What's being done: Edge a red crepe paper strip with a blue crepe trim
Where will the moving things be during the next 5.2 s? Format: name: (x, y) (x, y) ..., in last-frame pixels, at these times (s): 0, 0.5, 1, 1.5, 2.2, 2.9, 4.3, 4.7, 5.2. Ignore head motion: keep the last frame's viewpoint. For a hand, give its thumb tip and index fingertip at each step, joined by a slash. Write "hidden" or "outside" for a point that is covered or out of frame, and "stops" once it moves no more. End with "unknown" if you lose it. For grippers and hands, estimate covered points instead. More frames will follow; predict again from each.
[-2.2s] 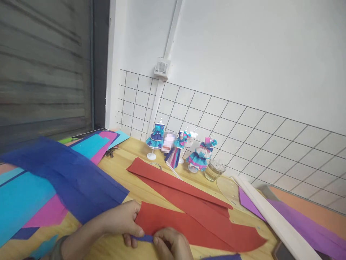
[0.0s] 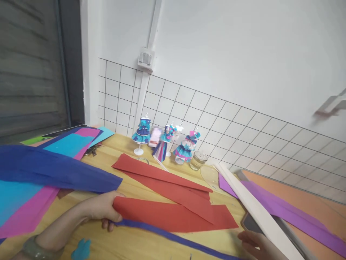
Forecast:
red crepe paper strip: (176, 217) (176, 217) (174, 216) (173, 215) (173, 212) (172, 213) (170, 215) (172, 214) (172, 209)
narrow blue crepe trim strip: (173, 237) (180, 237) (172, 229) (182, 231) (136, 231) (131, 232) (171, 232) (172, 232) (158, 228)
left hand: (120, 221)/(127, 214) (122, 219)/(129, 212) (119, 222)/(130, 215) (117, 227)/(125, 220) (115, 222)/(118, 219) (111, 232)/(114, 230) (110, 233)/(118, 223) (108, 232)/(117, 222) (109, 228)/(116, 220)

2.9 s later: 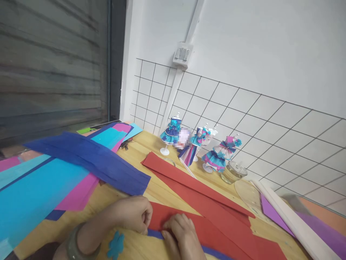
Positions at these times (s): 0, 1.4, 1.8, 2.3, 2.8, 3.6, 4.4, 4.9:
red crepe paper strip: (207, 233) (204, 234) (207, 234) (206, 228) (207, 230) (203, 230) (206, 232) (195, 227)
narrow blue crepe trim strip: (157, 235) (199, 250) (202, 251) (190, 243) (210, 247) (214, 249) (220, 252) (224, 256)
left hand: (142, 233)/(144, 231) (141, 233)/(148, 225) (139, 231)/(146, 223) (140, 227)/(146, 220) (140, 227)/(145, 220) (139, 224)/(144, 220) (138, 222)/(144, 218) unknown
right hand: (165, 231)/(162, 233) (155, 234)/(156, 238) (155, 235)/(157, 239) (195, 239)/(201, 252) (217, 244)/(222, 256) (227, 251)/(230, 259) (244, 257)/(242, 259) outside

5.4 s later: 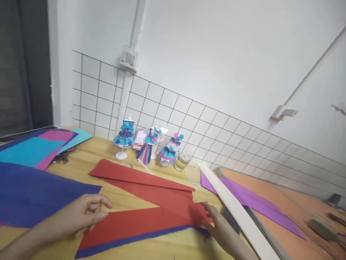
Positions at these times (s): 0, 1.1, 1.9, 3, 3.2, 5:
roll of white double-sided tape: (125, 165) (130, 166) (137, 168) (132, 204) (132, 205) hidden
right hand: (205, 221)/(201, 205) (132, 166)/(135, 164) (144, 167)/(144, 166) (139, 212)/(141, 208) (138, 214)/(141, 209) unknown

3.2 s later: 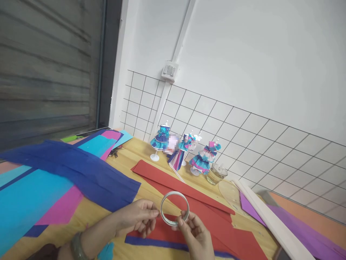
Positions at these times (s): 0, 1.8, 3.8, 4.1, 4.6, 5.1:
red crepe paper strip: (216, 237) (216, 237) (194, 232) (193, 231) (187, 224) (187, 224)
narrow blue crepe trim strip: (182, 246) (182, 246) (184, 246) (183, 248) (167, 253) (167, 253)
left hand: (162, 212)/(157, 217) (160, 233)/(155, 246) (152, 234)/(149, 237) outside/(152, 235) (156, 214)/(153, 224) (155, 230)/(154, 235)

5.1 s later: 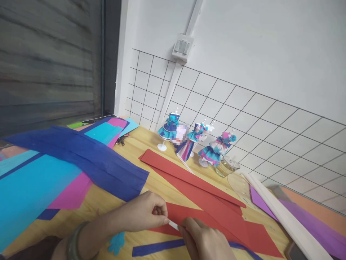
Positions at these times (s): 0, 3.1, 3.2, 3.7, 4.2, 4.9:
red crepe paper strip: (204, 218) (202, 218) (205, 217) (187, 217) stops
left hand: (167, 221)/(165, 225) (137, 225)/(130, 231) (136, 225)/(131, 232) (137, 225)/(131, 230) stops
right hand: (183, 227)/(184, 235) (193, 230)/(192, 241) (193, 230)/(191, 239) (194, 228)/(191, 238) (191, 231)/(188, 238) (191, 231)/(189, 237)

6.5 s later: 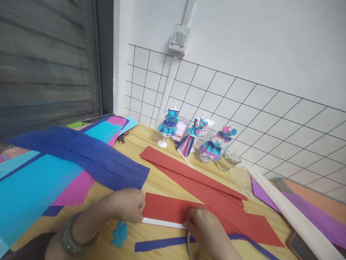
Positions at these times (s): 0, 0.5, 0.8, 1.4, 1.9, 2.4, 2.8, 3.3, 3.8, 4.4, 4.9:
red crepe paper strip: (187, 209) (187, 209) (187, 209) (191, 206) (194, 206) (190, 206) (188, 207) (194, 209) (201, 211) (202, 214) (198, 211)
roll of white double-sided tape: (191, 246) (191, 247) (190, 248) (190, 249) (190, 246) (191, 248) (192, 251) (204, 257) (206, 258) (218, 253) (224, 230)
left hand: (136, 219)/(132, 215) (136, 219)/(132, 216) (136, 219)/(132, 214) (137, 220)/(130, 214) (164, 214)/(164, 222) (168, 231)/(170, 231) (174, 232)/(181, 231) (176, 243)/(184, 230) (175, 256)/(184, 228) stops
right hand: (192, 222)/(190, 229) (192, 223)/(190, 229) (192, 223)/(189, 228) (193, 226)/(189, 228) (193, 225)/(188, 226) (193, 226)/(188, 228) (193, 226)/(189, 228) (198, 230)/(200, 239) (192, 231)/(191, 240) (214, 231)/(213, 230) (237, 233)/(227, 216)

